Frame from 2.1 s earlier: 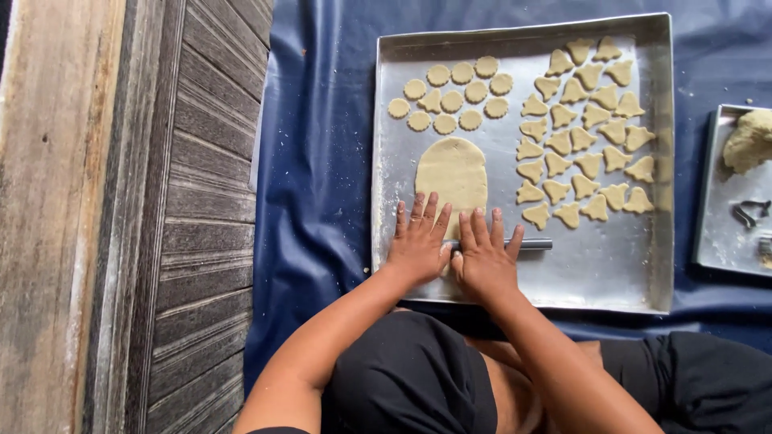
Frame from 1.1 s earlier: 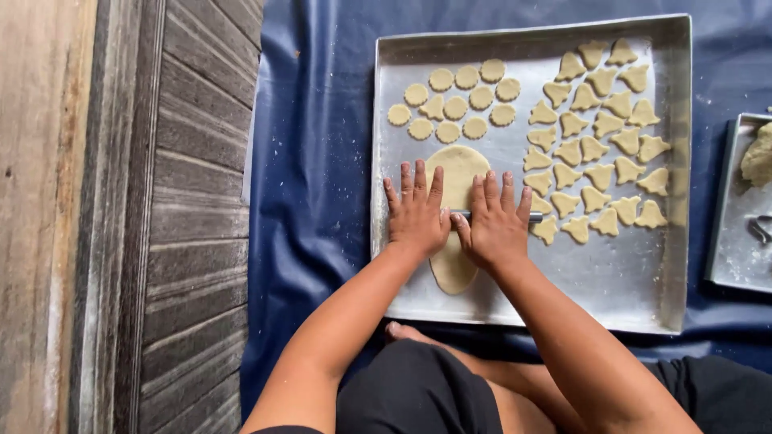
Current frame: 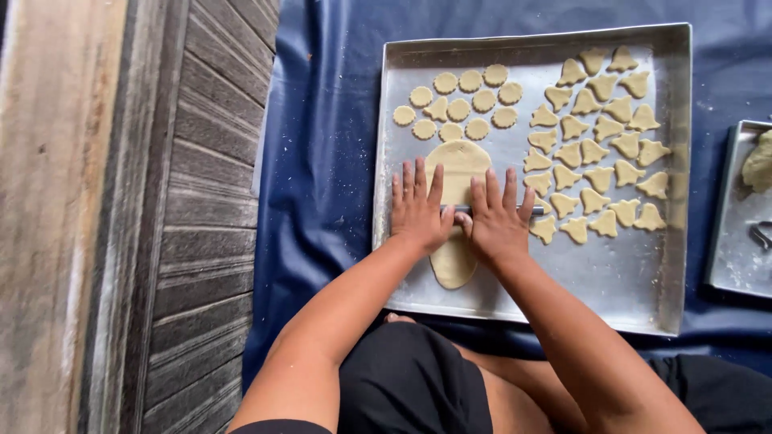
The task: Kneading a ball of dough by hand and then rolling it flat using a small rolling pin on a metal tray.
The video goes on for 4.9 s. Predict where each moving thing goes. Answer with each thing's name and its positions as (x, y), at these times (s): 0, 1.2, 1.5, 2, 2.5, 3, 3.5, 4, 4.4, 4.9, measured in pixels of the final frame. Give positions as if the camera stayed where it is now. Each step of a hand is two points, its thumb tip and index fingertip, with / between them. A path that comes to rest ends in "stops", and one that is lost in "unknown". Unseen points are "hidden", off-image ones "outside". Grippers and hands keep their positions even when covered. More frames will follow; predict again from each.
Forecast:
flat oval sheet of dough: (456, 200) (457, 213) (455, 222) (493, 284) (537, 285) (547, 342) (483, 325) (454, 248) (462, 235) (534, 310)
small grey rolling pin: (466, 211) (578, 209) (607, 205) (670, 196) (652, 207) (637, 209) (626, 213) (588, 201) (554, 211) (562, 210)
left hand: (450, 211)/(438, 167) (449, 160)/(441, 148) (453, 168)/(451, 164) (473, 236)/(470, 236) (496, 251)/(503, 241) (504, 298)/(507, 287) (469, 274)/(475, 269) (445, 200)/(447, 199) (454, 184)/(459, 182) (493, 286)/(509, 282)
right hand: (457, 216)/(477, 182) (596, 252)/(602, 232) (621, 251)/(630, 234) (680, 262)/(689, 241) (667, 266)/(671, 246) (657, 268)/(662, 246) (641, 268)/(649, 249) (608, 246)/(615, 229) (578, 248)/(582, 230) (587, 252)/(594, 231)

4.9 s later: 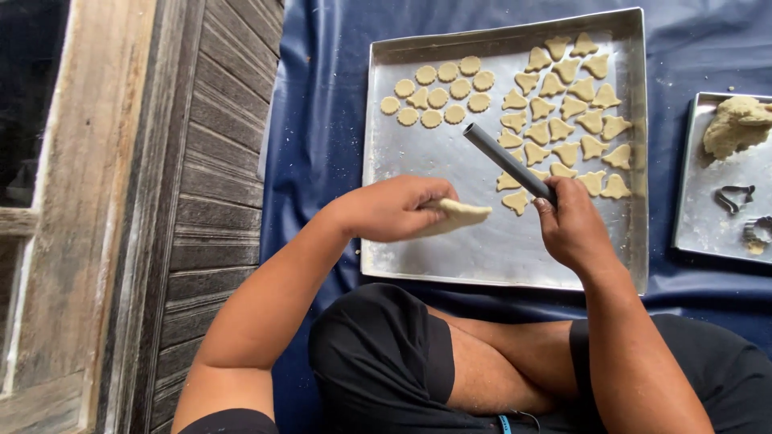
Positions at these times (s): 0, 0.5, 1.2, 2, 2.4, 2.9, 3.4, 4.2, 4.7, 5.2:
flat oval sheet of dough: (456, 215) (441, 219) (443, 215) (452, 223) (439, 233) (443, 218) (445, 218) (443, 210) stops
small grey rolling pin: (515, 169) (513, 174) (504, 175) (508, 175) (505, 179) (503, 185) (500, 186) (453, 236) (455, 227) (452, 197)
left hand: (437, 212)/(453, 212) (429, 177)/(436, 176) (437, 164)/(438, 165) (452, 227)/(442, 219) (446, 211)/(446, 198) (449, 163)/(448, 163) (427, 226)/(421, 227) (422, 241)/(423, 212) (441, 238)/(436, 202) (437, 178)/(432, 141)
right hand: (536, 202)/(543, 186) (534, 204)/(541, 189) (526, 201)/(531, 188) (534, 202)/(538, 190) (530, 207)/(535, 190) (528, 208)/(532, 192) (525, 207)/(529, 192) (464, 247)/(459, 230) (440, 245)/(459, 212) (444, 183)/(457, 148)

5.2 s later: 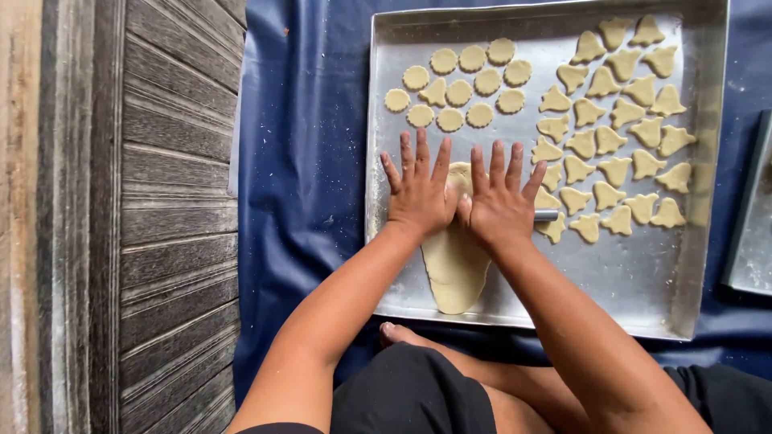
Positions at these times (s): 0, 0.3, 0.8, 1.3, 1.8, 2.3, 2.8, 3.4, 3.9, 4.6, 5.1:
small grey rolling pin: (473, 215) (466, 197) (477, 195) (478, 164) (476, 146) (478, 142) (482, 169) (476, 185) (476, 205) (484, 257) (481, 277)
left hand: (452, 188)/(448, 140) (444, 148)/(450, 129) (451, 235)/(447, 187) (456, 180)/(447, 128) (457, 148)/(449, 99) (460, 130)/(452, 81) (452, 199)/(450, 143) (438, 168)/(426, 119) (444, 183)/(432, 134) (440, 294)/(441, 241) (434, 305)/(437, 259)
right hand: (463, 197)/(480, 149) (466, 156)/(488, 105) (466, 235)/(488, 189) (468, 177)/(486, 129) (466, 143)/(483, 102) (466, 124)/(484, 82) (475, 198)/(491, 149) (507, 161)/(523, 122) (479, 173)/(497, 136) (475, 297)/(498, 250) (510, 312)/(507, 276)

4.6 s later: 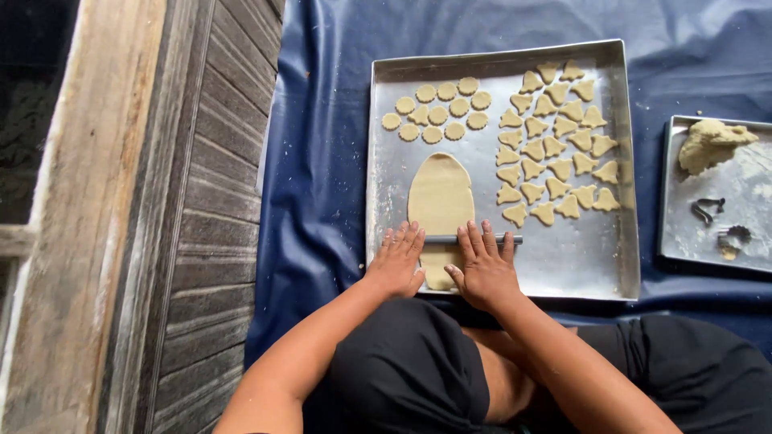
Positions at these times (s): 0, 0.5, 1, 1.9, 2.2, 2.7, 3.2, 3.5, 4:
flat oval sheet of dough: (440, 215) (440, 215) (440, 215) (440, 215) (440, 215) (440, 215) (442, 222) (454, 220) (495, 259)
small grey rolling pin: (454, 240) (452, 254) (461, 265) (457, 274) (459, 282) (458, 280) (506, 290) (584, 216) (619, 217)
left hand: (422, 274)/(422, 232) (418, 283)/(419, 248) (415, 297)/(423, 267) (409, 280)/(410, 263) (409, 283)/(407, 275) (410, 276)/(406, 270) (447, 170)/(437, 158) (450, 168)/(445, 164) (494, 232)/(486, 223)
right hand: (447, 268)/(463, 233) (473, 275)/(470, 248) (468, 314)/(482, 273) (459, 275)/(462, 272) (454, 283)/(455, 280) (451, 288)/(453, 275) (500, 294)/(493, 282) (595, 234)/(592, 225) (554, 230)/(568, 194)

